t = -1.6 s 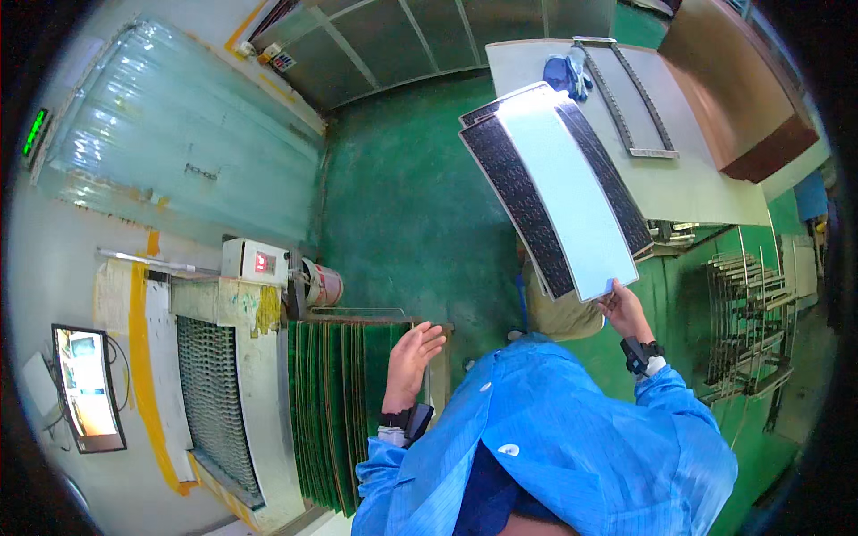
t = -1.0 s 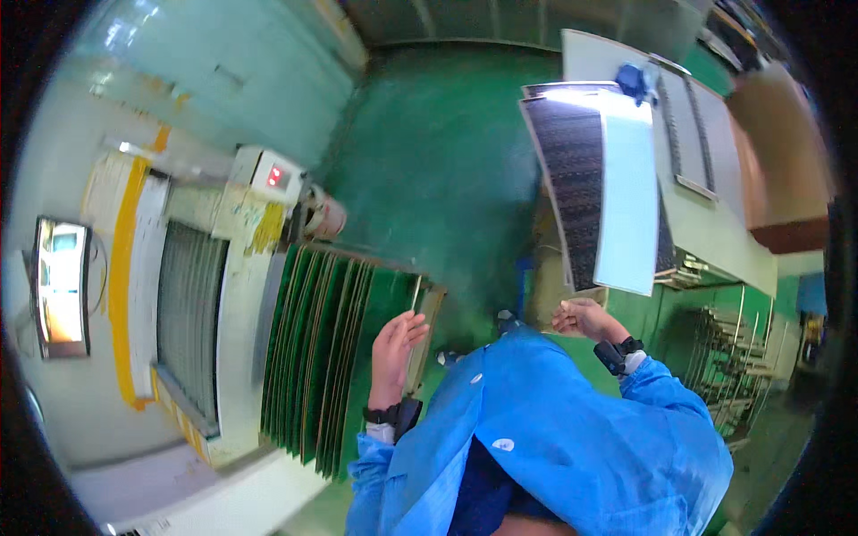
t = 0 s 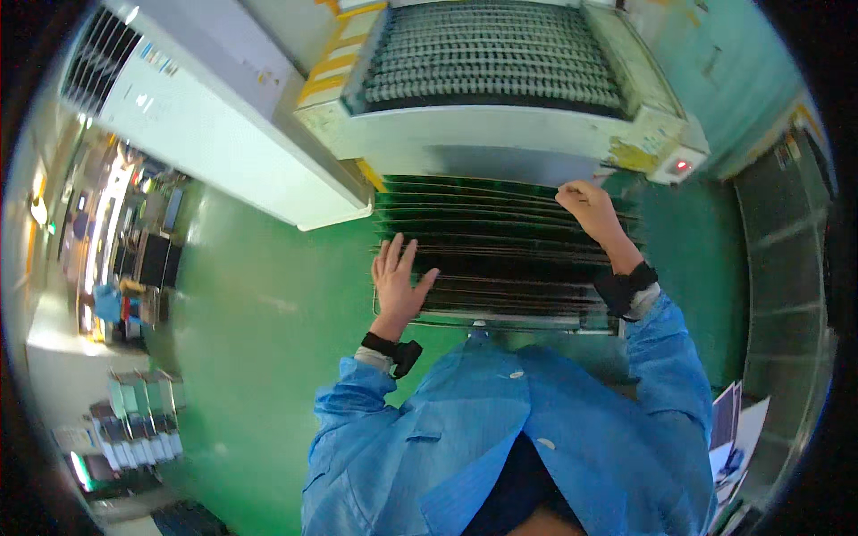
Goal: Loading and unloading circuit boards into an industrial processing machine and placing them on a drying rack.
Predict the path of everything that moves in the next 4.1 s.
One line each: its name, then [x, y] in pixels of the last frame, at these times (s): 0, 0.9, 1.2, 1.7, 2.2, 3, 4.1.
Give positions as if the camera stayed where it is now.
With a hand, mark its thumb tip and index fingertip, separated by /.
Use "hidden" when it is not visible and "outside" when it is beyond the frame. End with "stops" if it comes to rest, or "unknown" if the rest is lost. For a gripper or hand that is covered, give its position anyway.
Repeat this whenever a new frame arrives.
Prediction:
green circuit board: [489, 186] [464, 150] [506, 27] [463, 24] [469, 17] outside outside
left hand: [432, 272]/[413, 242] [456, 272]/[436, 242] [457, 275]/[437, 245] [450, 276]/[431, 246] [445, 276]/[428, 248] stops
right hand: [558, 197]/[561, 194] [547, 123]/[560, 120] [647, 21]/[642, 20] [543, 66]/[538, 68] [495, 76]/[498, 78] [495, 58]/[497, 66] [483, 70]/[484, 64]

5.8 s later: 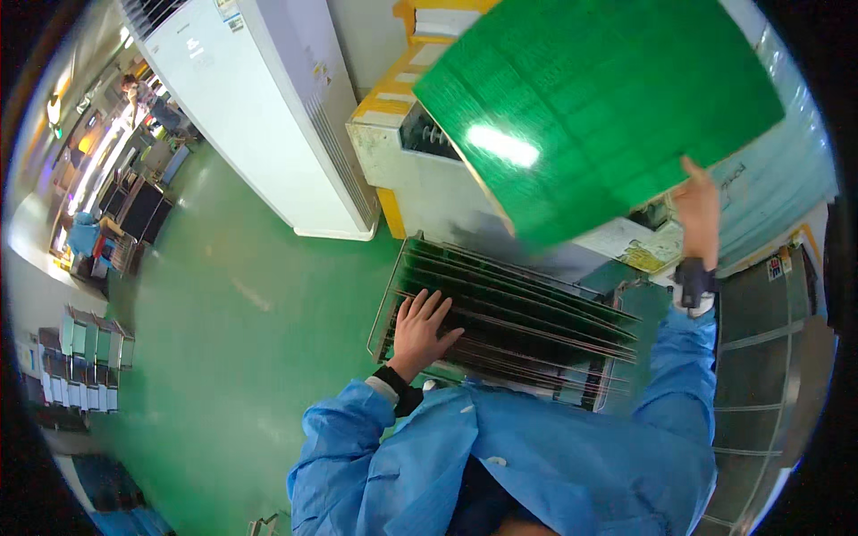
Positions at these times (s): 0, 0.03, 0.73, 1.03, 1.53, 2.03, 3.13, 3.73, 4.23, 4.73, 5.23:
green circuit board: [597, 100] [601, 108] [550, 160] [547, 155] [551, 142] [532, 118] stops
left hand: [463, 330]/[452, 297] [464, 330]/[453, 296] [452, 332]/[444, 301] [450, 334]/[442, 303] [451, 334]/[444, 302] [448, 331]/[440, 299] [461, 316]/[450, 285] [457, 315]/[447, 286] [372, 321]/[369, 326] [390, 311]/[393, 323] [399, 298]/[400, 312]
right hand: [680, 186]/[680, 161] [670, 193]/[668, 169] [558, 212]/[556, 216] [550, 209]/[544, 213] [546, 193]/[533, 200] [545, 185]/[526, 196] [524, 265]/[531, 267] [533, 267]/[542, 262] [536, 269]/[543, 263] [540, 270]/[547, 263] [550, 265]/[555, 258]

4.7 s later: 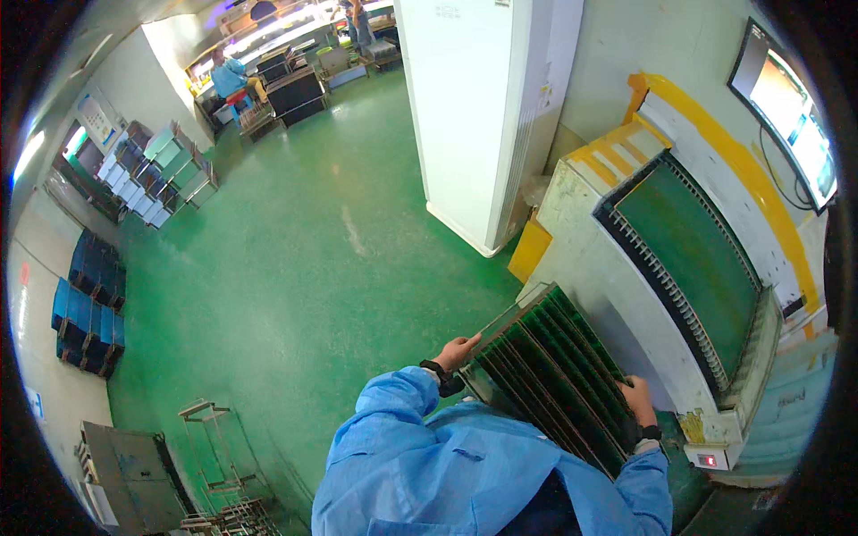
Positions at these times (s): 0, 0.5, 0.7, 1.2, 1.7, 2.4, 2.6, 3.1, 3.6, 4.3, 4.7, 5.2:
left hand: [480, 334]/[471, 345] [495, 330]/[484, 340] [505, 320]/[491, 313] [553, 378]/[568, 339] unknown

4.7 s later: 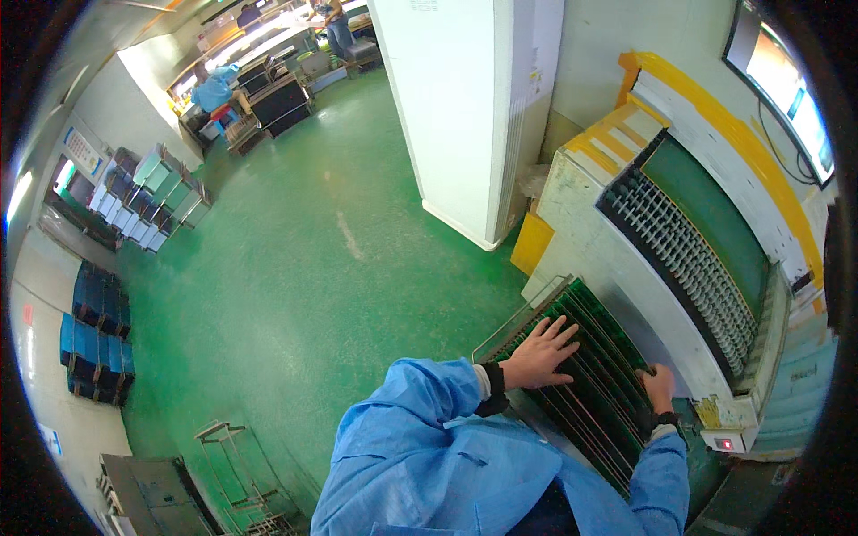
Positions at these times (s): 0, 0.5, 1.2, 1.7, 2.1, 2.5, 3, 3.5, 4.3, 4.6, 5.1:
green circuit board: [618, 332] [618, 332] [618, 332] [621, 344] [656, 356] [787, 306] [730, 289] [714, 305] [706, 282] stops
right hand: [638, 373]/[651, 372] [639, 373]/[653, 371] [635, 369]/[650, 370] [631, 372]/[642, 371] [666, 365]/[678, 363] [801, 369]/[804, 357] [712, 364]/[712, 360] [686, 348]/[683, 347] [674, 312]/[666, 316] [673, 308]/[658, 311] [674, 308]/[657, 309]

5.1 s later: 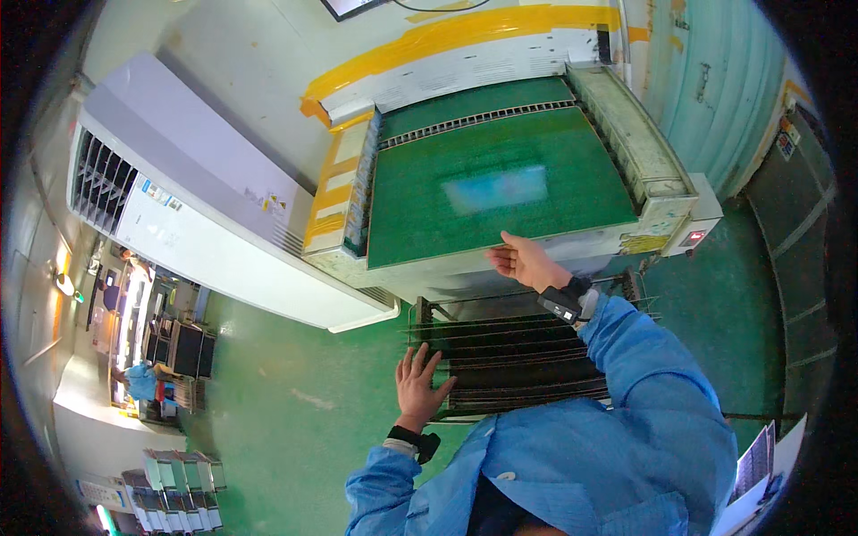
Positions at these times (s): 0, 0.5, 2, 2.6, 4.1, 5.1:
green circuit board: [496, 181] [477, 163] stops
left hand: [453, 380]/[439, 353] [454, 379]/[439, 354] [452, 372]/[436, 351] [457, 372]/[442, 352] [453, 373]/[439, 354] [496, 357]/[481, 327]
right hand: [503, 232]/[493, 248] [504, 232]/[494, 247] [535, 302]/[550, 290] [544, 308]/[563, 299] [536, 318]/[551, 306] [534, 325]/[545, 315]

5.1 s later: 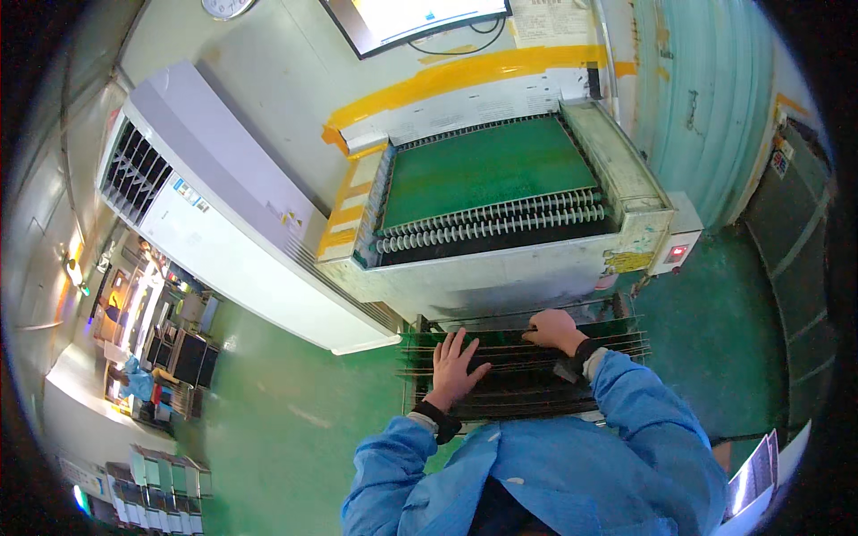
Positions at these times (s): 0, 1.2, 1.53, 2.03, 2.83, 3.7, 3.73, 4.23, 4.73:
green circuit board: [516, 339] [516, 339] [516, 339] [516, 339] [516, 329] [499, 168] [489, 175] [495, 243] [492, 237]
right hand: [525, 339]/[536, 331] [527, 331]/[541, 322] [528, 331]/[543, 323] [530, 328]/[545, 320] [531, 330]/[539, 322] [588, 242]/[587, 237] [581, 251]/[580, 246] [525, 286]/[523, 289] [515, 280]/[512, 286]

